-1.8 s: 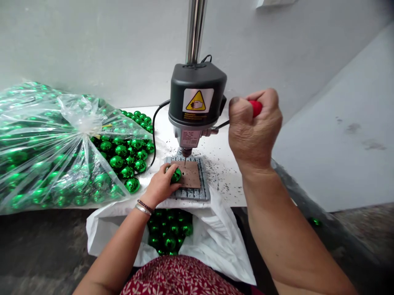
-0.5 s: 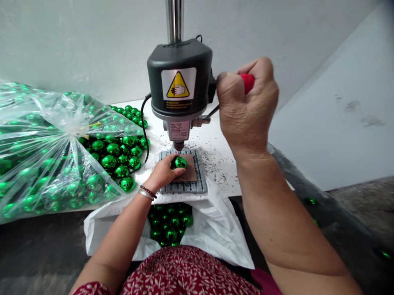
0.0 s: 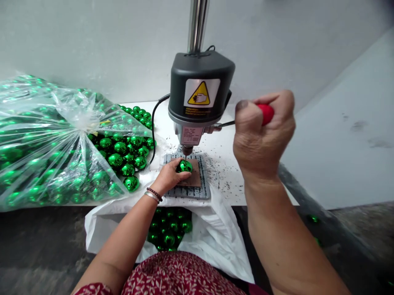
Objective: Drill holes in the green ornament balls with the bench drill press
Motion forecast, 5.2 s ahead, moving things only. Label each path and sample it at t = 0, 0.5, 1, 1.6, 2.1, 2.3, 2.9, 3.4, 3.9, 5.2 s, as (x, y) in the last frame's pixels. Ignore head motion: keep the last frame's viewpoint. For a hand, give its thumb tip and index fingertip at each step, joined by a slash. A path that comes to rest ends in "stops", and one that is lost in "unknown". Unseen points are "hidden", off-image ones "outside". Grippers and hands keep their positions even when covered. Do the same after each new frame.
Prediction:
drill press lever with red knob: (263, 114) (254, 141) (245, 155) (253, 141) (249, 93) (248, 82) stops
green ornament ball: (185, 168) (180, 171) (174, 172) (171, 160) (171, 160) (171, 160) (171, 160) (171, 160) (171, 160) (161, 204)
green ornament ball: (132, 184) (132, 184) (132, 184) (132, 184) (133, 182) (132, 182) (135, 179) (139, 179) (149, 189) (151, 186)
left hand: (190, 173)/(187, 160) (189, 174)/(186, 161) (189, 174)/(187, 163) (148, 189)/(153, 183) (135, 185)/(135, 177) (133, 185)/(134, 177) (138, 182)/(132, 170) (136, 171)/(142, 172) (151, 185)/(151, 183) (149, 183)/(151, 181)
right hand: (244, 99)/(251, 110) (237, 126)/(243, 134) (231, 144)/(236, 149) (238, 125)/(241, 134) unknown

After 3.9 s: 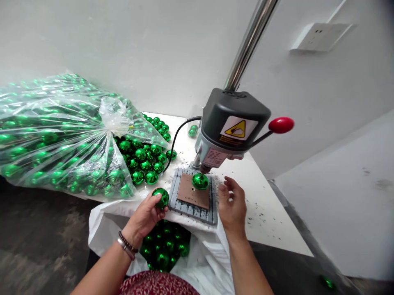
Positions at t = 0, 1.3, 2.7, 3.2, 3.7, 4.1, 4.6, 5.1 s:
green ornament ball: (200, 181) (186, 216) hidden hidden hidden hidden hidden hidden
green ornament ball: (160, 198) (163, 196) (192, 183) (192, 178) (195, 186) stops
left hand: (163, 195)/(161, 193) (162, 192)/(162, 190) (196, 186)/(193, 179) (197, 181)/(194, 176) (197, 192)/(196, 177) stops
right hand: (218, 184)/(223, 177) (198, 203)/(187, 203) (204, 192)/(199, 184) (197, 180)/(194, 174) (200, 190)/(197, 180) (194, 183)/(193, 177) (254, 152)/(250, 147) (253, 115)/(243, 127)

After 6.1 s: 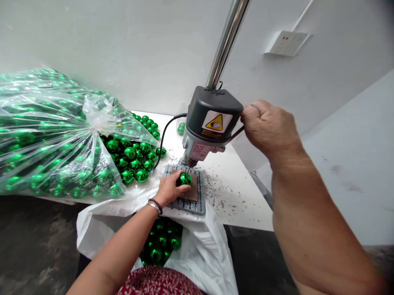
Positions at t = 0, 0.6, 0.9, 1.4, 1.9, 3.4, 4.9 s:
drill press lever with red knob: (254, 120) (254, 153) (250, 163) (243, 177) (256, 147) (261, 128) (262, 129)
green ornament ball: (142, 175) (142, 175) (142, 175) (142, 175) (142, 175) (141, 174) (177, 180)
left hand: (189, 187)/(187, 176) (188, 187)/(186, 175) (188, 187)/(186, 175) (189, 187)/(186, 176) (189, 187)/(186, 177) (141, 181)/(144, 171) (180, 184)/(179, 172)
right hand: (243, 107)/(242, 121) (241, 140)/(248, 151) (239, 153)/(240, 161) (234, 166)/(234, 170) (246, 137)/(244, 146) (250, 120)/(247, 128) (250, 120)/(254, 129)

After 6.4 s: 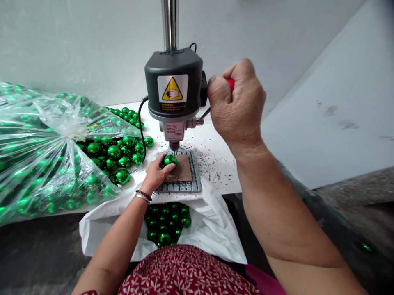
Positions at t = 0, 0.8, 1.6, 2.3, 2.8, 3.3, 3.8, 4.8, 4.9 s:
drill press lever with red knob: (228, 85) (229, 108) (223, 144) (222, 149) (230, 106) (231, 109) (229, 111) stops
green ornament ball: (169, 162) (176, 164) (176, 165) (177, 165) (166, 190) hidden hidden hidden hidden
green ornament ball: (122, 176) (122, 176) (122, 176) (122, 176) (122, 176) (125, 177) (158, 167) (173, 164) (174, 164)
left hand: (172, 165)/(169, 155) (180, 171)/(174, 158) (181, 171)/(175, 159) (180, 171)/(175, 159) (169, 194)/(166, 173) (129, 181)/(126, 171) (151, 161)/(159, 161) (176, 171)/(173, 155) (177, 170)/(174, 155)
right hand: (211, 77)/(225, 87) (213, 98)/(218, 109) (210, 136)/(214, 138) (210, 139)/(213, 141) (215, 99)/(218, 106) (214, 103)/(217, 107) (213, 102)/(218, 106) (214, 102)/(217, 109) (214, 102)/(216, 109)

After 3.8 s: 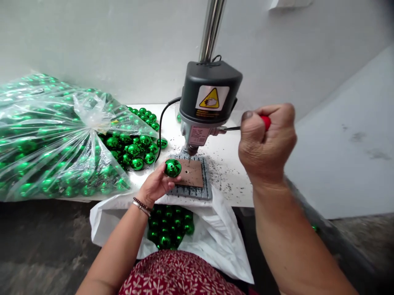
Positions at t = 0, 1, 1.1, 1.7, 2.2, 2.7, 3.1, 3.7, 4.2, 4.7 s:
drill press lever with red knob: (263, 123) (264, 125) (263, 125) (261, 83) (261, 82) (264, 88) (259, 144) (247, 159) (265, 126) (269, 100)
green ornament ball: (172, 168) (186, 167) (187, 167) (186, 164) (188, 167) (188, 168) (188, 169) (188, 168) (188, 168) (176, 218)
left hand: (167, 161)/(173, 162) (188, 174)/(187, 158) (189, 174)/(187, 158) (190, 166)/(187, 160) (190, 172)/(187, 162) (191, 174)/(188, 161) (191, 174)/(188, 162) (192, 174)/(188, 163) (192, 175)/(189, 163) (159, 167)/(159, 159)
right hand: (248, 113)/(251, 117) (250, 113)/(249, 119) (249, 113)/(248, 119) (249, 76)/(259, 89) (248, 74)/(259, 86) (250, 80)/(258, 93) (245, 130)/(250, 136) (235, 151)/(238, 153) (246, 120)/(247, 128) (252, 92)/(253, 101)

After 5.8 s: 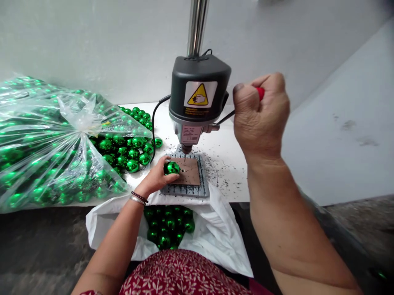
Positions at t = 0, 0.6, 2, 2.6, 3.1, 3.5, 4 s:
drill press lever with red knob: (259, 94) (258, 95) (258, 103) (247, 145) (237, 161) (256, 103) (259, 97)
green ornament ball: (172, 170) (181, 168) (184, 168) (184, 168) (184, 167) (183, 169) (173, 227)
left hand: (177, 175)/(171, 159) (184, 174)/(183, 161) (189, 174)/(187, 163) (188, 175)/(186, 165) (188, 175)/(186, 164) (188, 177)/(186, 165) (154, 166)/(154, 158)
right hand: (238, 84)/(245, 96) (236, 85)/(246, 96) (239, 94)/(246, 102) (234, 135)/(238, 140) (224, 155)/(227, 156) (237, 101)/(240, 111) (237, 87)/(241, 99)

